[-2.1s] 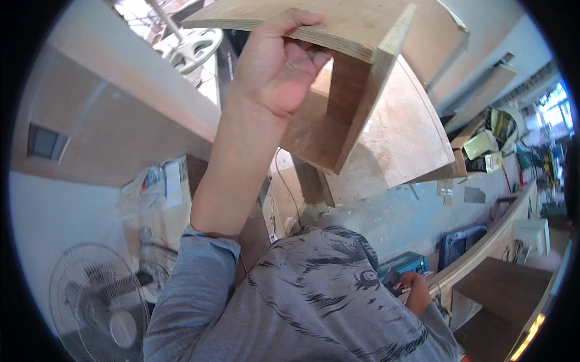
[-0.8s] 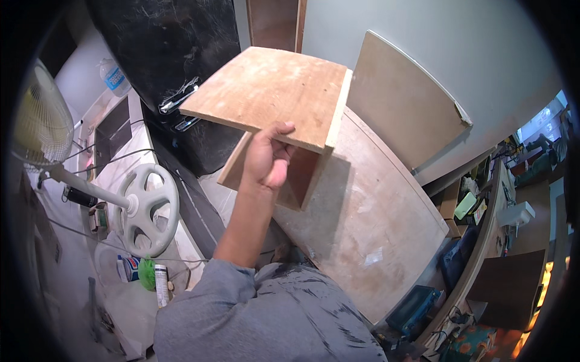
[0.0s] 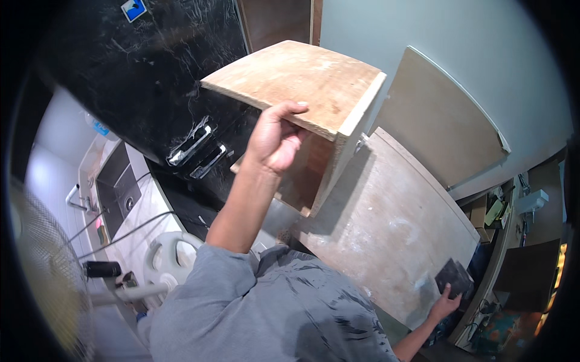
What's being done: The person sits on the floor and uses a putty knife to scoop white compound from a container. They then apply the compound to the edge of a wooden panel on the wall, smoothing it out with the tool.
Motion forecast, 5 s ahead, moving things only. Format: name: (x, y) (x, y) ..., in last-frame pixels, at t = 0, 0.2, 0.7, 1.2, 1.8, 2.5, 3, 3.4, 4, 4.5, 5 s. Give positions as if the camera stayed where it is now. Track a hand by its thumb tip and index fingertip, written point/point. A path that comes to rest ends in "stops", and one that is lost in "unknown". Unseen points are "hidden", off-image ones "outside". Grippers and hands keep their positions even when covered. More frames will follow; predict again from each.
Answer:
small plywood stool: (304, 113) (302, 89) (320, 63) (306, 40) (294, 33) (289, 44) (282, 59) (277, 71) (287, 84) (291, 87) (276, 94)
dark metal putty blade: (451, 281) (432, 275) (401, 231) (364, 162) (355, 103) (336, 29) (321, 37) (275, 53) (285, 54) (292, 59) (299, 68)
silvery metal putty blade: hidden (443, 270) (414, 230) (376, 161) (361, 98) hidden hidden hidden hidden (297, 59) (307, 65)
left hand: (302, 103)/(303, 97) (302, 85)/(308, 80) (297, 58)/(301, 57) (289, 56)/(295, 57) (273, 43)/(281, 43) (261, 39)/(264, 43) (262, 51)/(265, 55) (274, 66)/(277, 72) (282, 80)/(282, 87) (284, 82)/(283, 90) (269, 83)/(270, 92)
right hand: (451, 286)/(459, 286) (433, 281)/(439, 280) (401, 237)/(408, 236) (365, 167)/(370, 167) (359, 106)/(360, 105) (342, 32)/(340, 27) (338, 40)/(326, 32) (288, 50)/(282, 50) (285, 54)/(287, 53) (292, 61)/(295, 60) (297, 68)/(303, 70)

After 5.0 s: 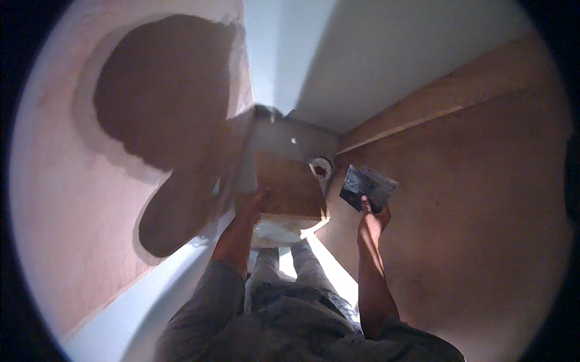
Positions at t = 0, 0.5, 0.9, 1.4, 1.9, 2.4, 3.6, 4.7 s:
small plywood stool: (286, 197) (263, 230) (255, 220) (262, 213) (265, 215) (271, 217) (260, 293) hidden
dark metal putty blade: (362, 191) (363, 240) (357, 234) (355, 241) (355, 241) (344, 259) (324, 239) (290, 266)
silvery metal putty blade: (378, 185) (379, 235) (371, 228) (369, 235) (370, 236) (360, 254) (335, 234) (314, 261)
left hand: (266, 186)/(267, 190) (225, 200)/(223, 205) (227, 175)/(226, 180) (235, 178)/(226, 177) (237, 215)/(222, 198) (281, 189)/(279, 166) (276, 300)/(272, 298) (279, 273)/(281, 270)
right hand: (364, 198)/(372, 194) (361, 242)/(369, 239) (358, 241)/(365, 239) (358, 247)/(365, 243) (358, 246)/(364, 241) (346, 264)/(354, 261) (326, 248)/(329, 246) (304, 274)/(307, 266)

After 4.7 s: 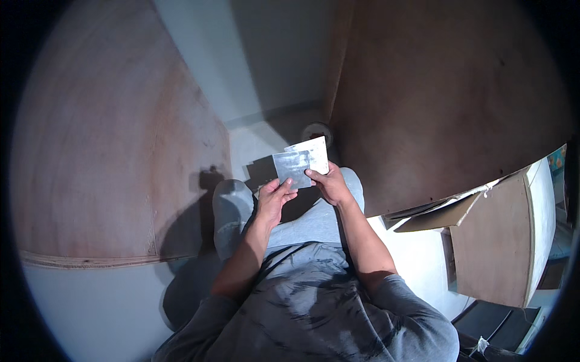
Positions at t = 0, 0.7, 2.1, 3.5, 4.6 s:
dark metal putty blade: (293, 169) (260, 123) (300, 195) (297, 141) (278, 133)
silvery metal putty blade: (310, 154) (315, 121) (345, 188) (365, 141) (321, 158)
left hand: (287, 181)/(289, 180) (248, 118)/(254, 118) (289, 194)/(296, 181) (283, 136)/(296, 131) (261, 143)/(278, 143)
right hand: (309, 170)/(309, 164) (322, 120)/(320, 120) (347, 201)/(358, 172) (372, 139)/(376, 124) (325, 183)/(320, 166)

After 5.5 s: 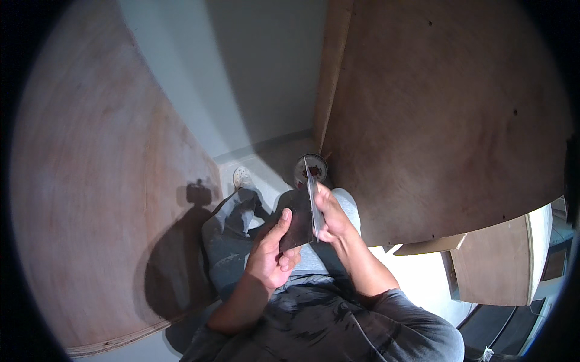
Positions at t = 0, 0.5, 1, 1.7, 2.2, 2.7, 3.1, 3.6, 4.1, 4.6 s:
dark metal putty blade: (294, 220) (252, 225) (238, 191) (220, 182) (217, 172) (202, 173) (203, 180) (256, 154) (291, 161) (290, 183)
silvery metal putty blade: (312, 199) (299, 237) (250, 201) (223, 164) (223, 158) (208, 154) (208, 165) hidden hidden hidden
round white lid with red patch: (311, 169) (311, 169) (311, 169) (313, 173) (325, 200) (330, 186) (303, 170) (307, 176) (306, 179) (317, 189)
left hand: (281, 212)/(293, 224) (235, 221)/(248, 212) (222, 209)/(230, 204) (210, 178)/(217, 182) (210, 172)/(216, 171) (194, 175)/(200, 171) (192, 187)/(202, 182) (248, 149)/(254, 150) (285, 155)/(293, 158) (283, 177)/(293, 181)
right hand: (321, 199)/(302, 192) (304, 224)/(293, 213) (267, 200)/(258, 194) (323, 185)/(323, 185) (338, 214)/(337, 214) (340, 205)/(337, 206) (313, 182)/(310, 184) (319, 187)/(321, 187) (325, 171)/(321, 175) (338, 183)/(330, 191)

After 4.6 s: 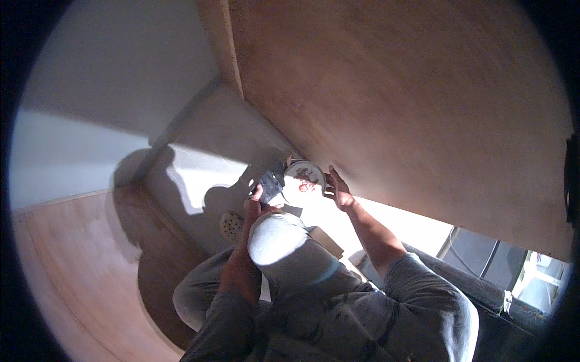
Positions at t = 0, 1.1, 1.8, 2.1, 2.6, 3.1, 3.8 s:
dark metal putty blade: (266, 188) (99, 249) (106, 238) (106, 237) (105, 235) (125, 211) (105, 255)
can of white compound: (302, 184) (302, 202) stops
round white lid with red patch: (304, 183) (338, 218) (359, 223) (356, 223) (362, 216) (416, 193) (316, 222)
left hand: (254, 186)/(267, 183) (88, 266)/(87, 236) (96, 250)/(97, 226) (96, 249)/(98, 224) (95, 246)/(97, 222) (108, 222)/(116, 202) (96, 261)/(96, 240)
right hand: (328, 167)/(316, 174) (345, 225)/(344, 226) (360, 235)/(359, 235) (357, 236)/(356, 236) (359, 231)/(358, 230) (402, 212)/(400, 210) (314, 236)/(312, 239)

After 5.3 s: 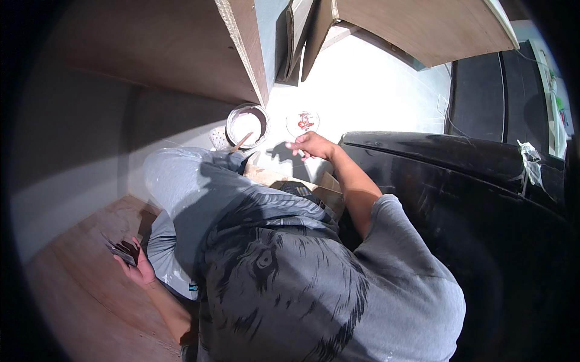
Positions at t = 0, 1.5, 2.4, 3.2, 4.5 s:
dark metal putty blade: (122, 252) (135, 202) (123, 261) (131, 286) (136, 213)
silvery metal putty blade: hidden (132, 172) (133, 224) (121, 268) (163, 219)
left hand: (115, 257)/(113, 244) (126, 214)/(132, 200) (123, 273)/(120, 257) (131, 293)/(124, 279) (135, 215)/(130, 210)
right hand: (288, 146)/(297, 154) (224, 131)/(218, 131) (130, 216)/(128, 216) (129, 270)/(105, 262) (162, 212)/(139, 186)

